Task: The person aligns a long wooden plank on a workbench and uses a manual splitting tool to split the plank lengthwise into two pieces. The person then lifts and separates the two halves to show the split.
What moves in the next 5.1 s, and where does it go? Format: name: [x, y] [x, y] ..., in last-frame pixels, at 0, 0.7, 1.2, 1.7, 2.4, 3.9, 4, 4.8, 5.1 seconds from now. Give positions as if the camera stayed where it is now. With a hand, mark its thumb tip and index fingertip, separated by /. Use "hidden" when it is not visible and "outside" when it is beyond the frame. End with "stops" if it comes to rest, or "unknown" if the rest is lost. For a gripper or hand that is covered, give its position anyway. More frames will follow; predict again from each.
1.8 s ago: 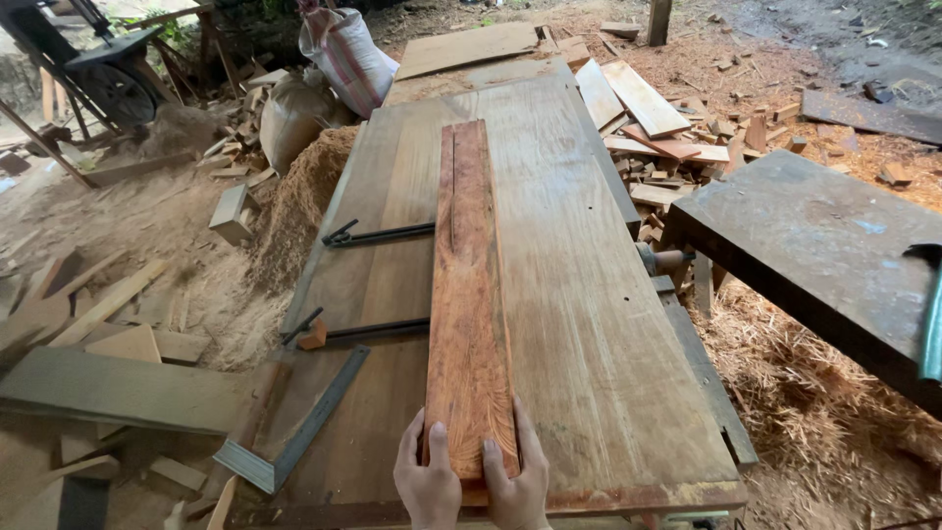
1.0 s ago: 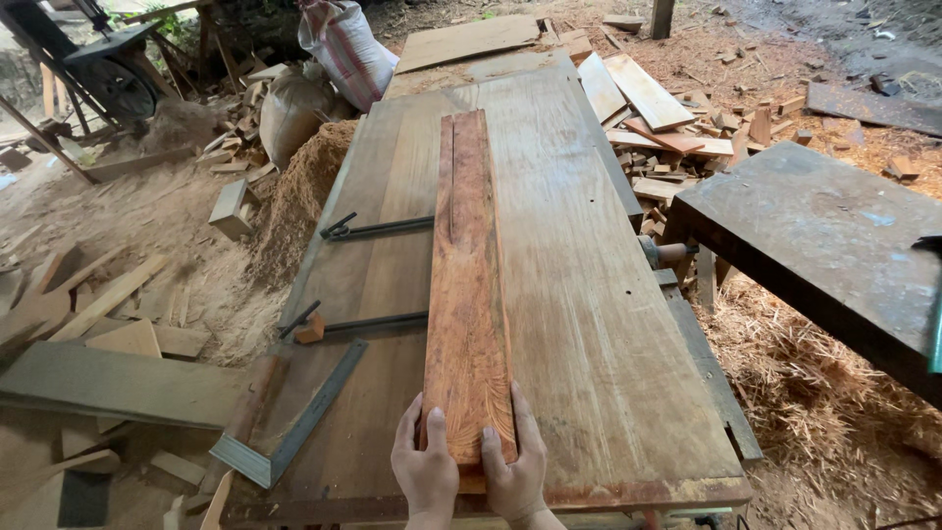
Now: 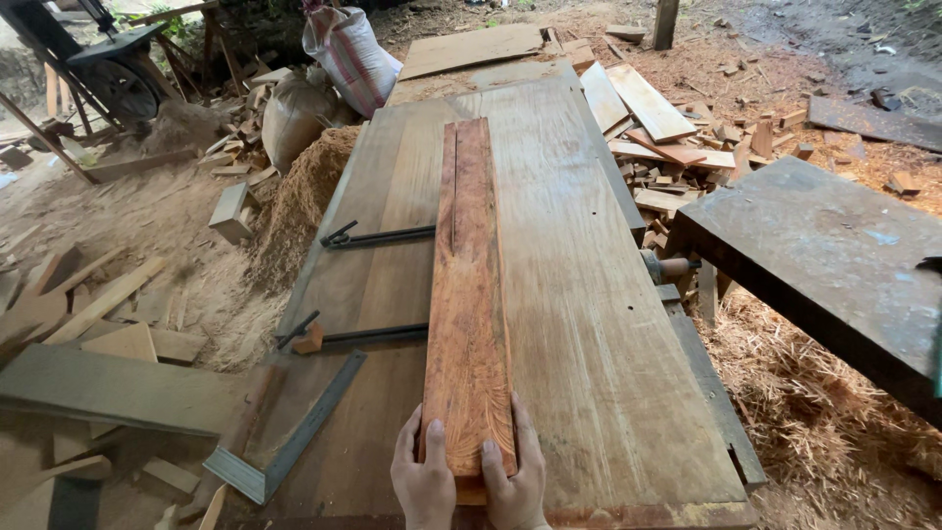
left hand: [433, 422]/[423, 409] [436, 449]/[433, 424] [431, 467]/[427, 447] [433, 470]/[433, 444] [431, 448]/[426, 429] [431, 431]/[428, 409] stops
right hand: [491, 443]/[518, 397] [484, 451]/[510, 405] [490, 465]/[516, 426] [490, 475]/[519, 423] [497, 469]/[526, 416] [496, 452]/[522, 398] stops

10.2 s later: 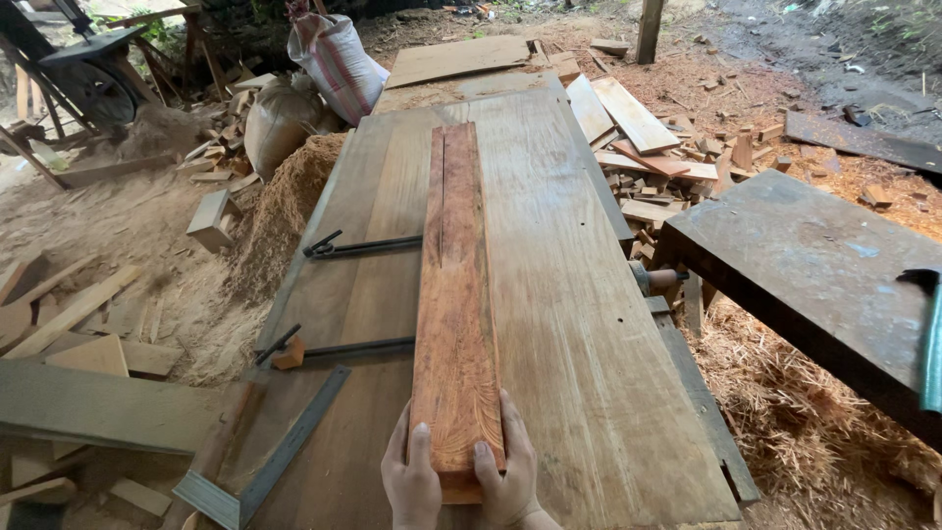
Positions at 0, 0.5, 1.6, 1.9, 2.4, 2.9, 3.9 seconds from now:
long reddish wooden plank: [453, 281] [456, 279] [456, 278] [461, 292] [470, 294] [465, 288] [468, 284]
left hand: [417, 425]/[412, 404] [419, 422]/[415, 400] [417, 431]/[417, 411] [417, 459]/[415, 435] [429, 451]/[422, 434] [421, 438]/[415, 421] [426, 418]/[421, 401]
right hand: [482, 445]/[506, 393] [482, 440]/[507, 390] [483, 445]/[501, 399] [484, 473]/[509, 421] [489, 465]/[513, 419] [490, 459]/[514, 414] [492, 440]/[515, 397]

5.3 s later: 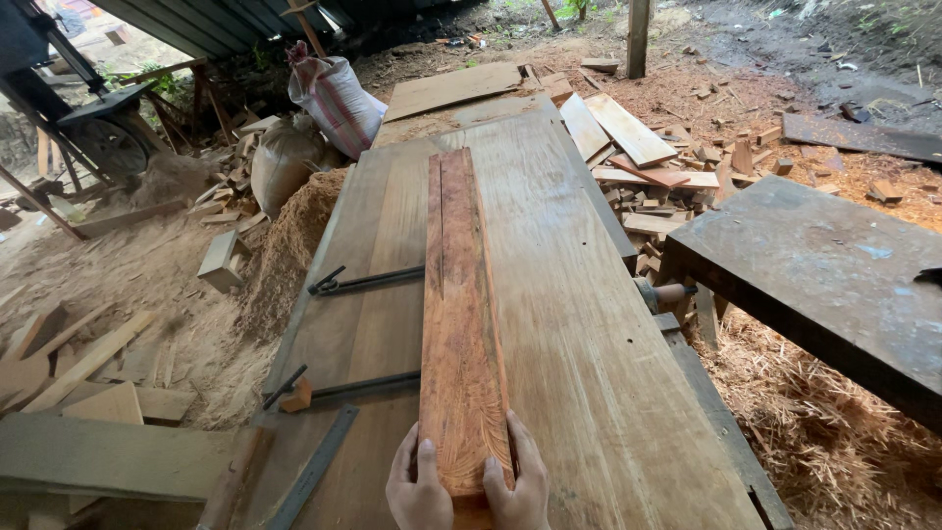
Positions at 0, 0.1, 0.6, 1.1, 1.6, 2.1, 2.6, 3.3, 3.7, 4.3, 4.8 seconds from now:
left hand: [423, 438]/[420, 424] [423, 440]/[421, 426] [423, 438]/[422, 422] [430, 449]/[422, 429] [423, 487]/[418, 458] [424, 489]/[422, 468] [420, 479]/[419, 451] [425, 448]/[420, 424] [424, 442]/[420, 420] [423, 436]/[420, 413] [424, 433]/[424, 412]
right hand: [493, 457]/[514, 414] [493, 456]/[513, 412] [491, 454]/[510, 410] [489, 459]/[507, 414] [485, 497]/[514, 442] [491, 502]/[512, 446] [490, 497]/[511, 438] [490, 462]/[509, 410] [490, 455]/[510, 404] [489, 447]/[509, 396] [485, 447]/[509, 398]

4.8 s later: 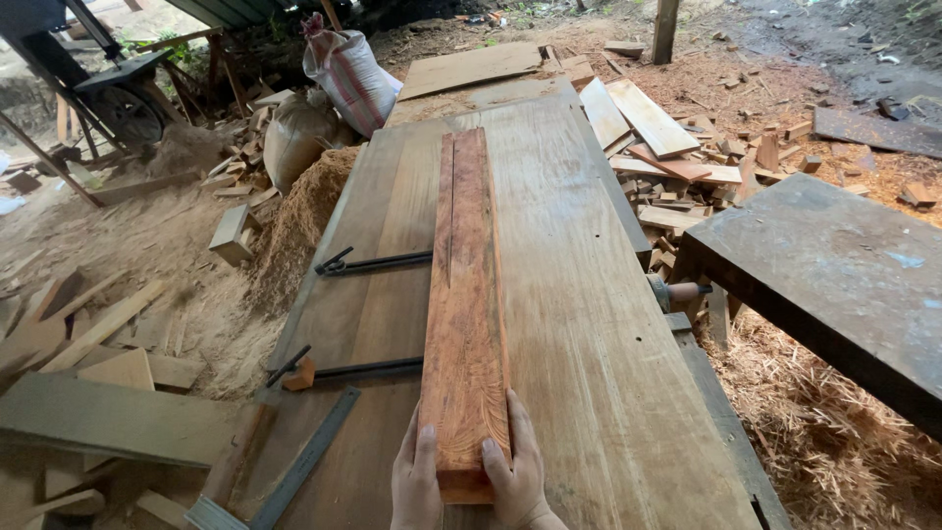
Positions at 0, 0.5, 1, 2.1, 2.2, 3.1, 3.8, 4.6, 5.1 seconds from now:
long reddish wooden plank: [467, 284] [469, 283] [466, 293] [456, 297] [453, 293] [434, 291] [447, 302] [455, 292] [453, 291]
left hand: [426, 423]/[427, 401] [424, 429]/[428, 410] [421, 457]/[425, 435] [427, 451]/[428, 429] [427, 451]/[427, 430] [423, 449]/[412, 440] [417, 432]/[416, 418] [417, 418]/[421, 404] [413, 416]/[419, 402]
right hand: [487, 440]/[513, 392] [488, 442]/[510, 396] [490, 462]/[512, 416] [498, 457]/[511, 418] [503, 458]/[511, 418] [483, 455]/[490, 423] [490, 454]/[506, 410] [490, 438]/[510, 399] [488, 435]/[508, 396]

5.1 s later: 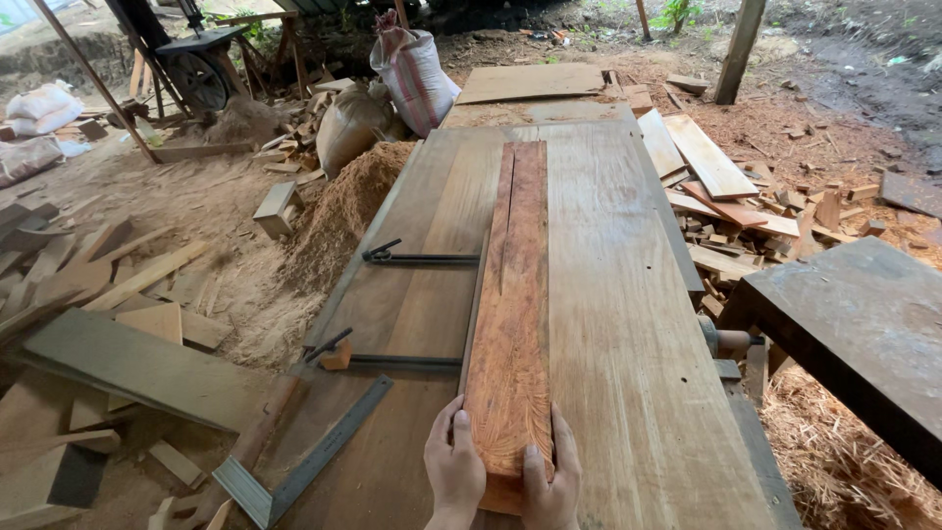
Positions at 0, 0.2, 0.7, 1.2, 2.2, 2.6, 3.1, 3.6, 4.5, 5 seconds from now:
left hand: [458, 411]/[463, 398] [458, 411]/[463, 398] [459, 409]/[464, 395] [459, 411]/[465, 398] [462, 422]/[463, 401] [467, 421]/[464, 403] [463, 464]/[463, 411] [465, 463]/[464, 411] stops

